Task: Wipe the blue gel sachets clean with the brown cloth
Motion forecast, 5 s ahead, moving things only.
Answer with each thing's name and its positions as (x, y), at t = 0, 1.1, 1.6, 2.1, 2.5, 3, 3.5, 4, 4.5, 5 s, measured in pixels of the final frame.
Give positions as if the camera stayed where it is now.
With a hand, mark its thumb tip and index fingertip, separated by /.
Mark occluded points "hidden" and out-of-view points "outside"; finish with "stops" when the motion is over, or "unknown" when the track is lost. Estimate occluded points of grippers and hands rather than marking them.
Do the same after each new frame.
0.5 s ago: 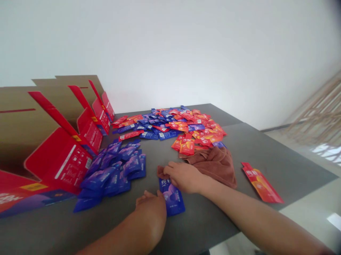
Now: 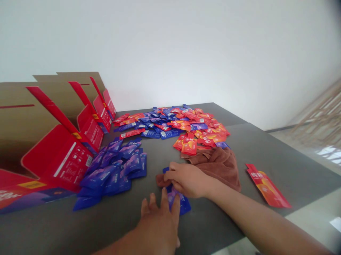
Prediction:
left hand: (170, 250)/(176, 196) (169, 227)/(185, 204) (171, 226)/(185, 205) (171, 226)/(185, 204) (172, 226)/(185, 204) (172, 226)/(185, 204) (173, 225)/(184, 204) (171, 226)/(184, 204) stops
right hand: (173, 184)/(166, 183) (177, 184)/(168, 187) (182, 196)/(171, 203) (178, 181)/(168, 185) (179, 195)/(169, 201) (178, 186)/(169, 191) (176, 180)/(167, 182) (179, 191)/(170, 197) (177, 179)/(167, 181) (179, 192)/(169, 198)

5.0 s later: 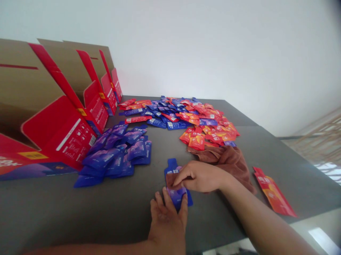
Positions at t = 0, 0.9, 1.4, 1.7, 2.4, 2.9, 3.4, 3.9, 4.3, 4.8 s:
right hand: (183, 185)/(172, 189) (183, 173)/(173, 174) (189, 190)/(180, 197) (184, 177)/(174, 182) (187, 191)/(177, 198) (184, 176)/(174, 178) (182, 179)/(173, 183) (186, 187)/(175, 191) (181, 173)/(171, 175) (184, 192)/(174, 197)

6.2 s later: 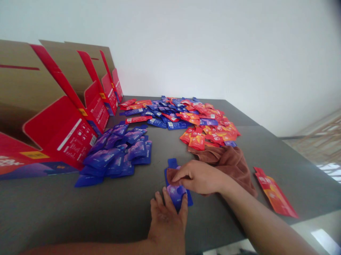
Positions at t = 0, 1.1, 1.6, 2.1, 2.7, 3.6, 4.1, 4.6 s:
right hand: (182, 184)/(173, 188) (181, 193)/(172, 198) (181, 171)/(176, 174) (182, 177)/(173, 180) (185, 194)/(175, 199) (182, 190)/(174, 195) (181, 172)/(172, 174) unknown

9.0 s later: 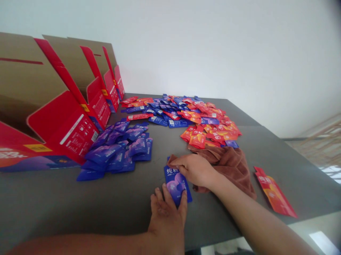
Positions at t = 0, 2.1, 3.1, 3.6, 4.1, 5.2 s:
blue gel sachet: (177, 183) (147, 145) stops
brown cloth: (228, 166) (251, 172) stops
blue gel sachet: (210, 121) (210, 121) hidden hidden hidden (171, 179)
left hand: (171, 211)/(183, 193) (160, 196)/(159, 179) (154, 202)/(160, 174) (157, 200)/(162, 173) (162, 205)/(162, 177) (158, 192)/(161, 178)
right hand: (178, 167)/(169, 167) (152, 159)/(144, 150) unknown

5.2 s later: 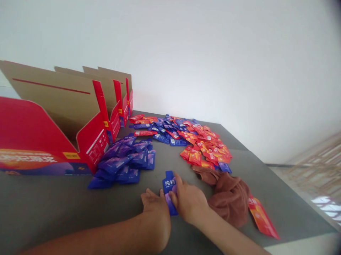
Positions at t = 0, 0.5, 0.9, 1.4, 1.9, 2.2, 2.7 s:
brown cloth: (228, 196) (226, 189) (227, 190) (225, 190) (223, 190) stops
blue gel sachet: (171, 193) (177, 197) (176, 195) (176, 197) (175, 196) (176, 197) (176, 203)
right hand: (173, 191)/(175, 173) (178, 183)/(169, 166) (183, 177)/(178, 175) (174, 183)/(170, 182) (179, 194)/(174, 197) (177, 183)/(172, 185) (176, 185)/(171, 187)

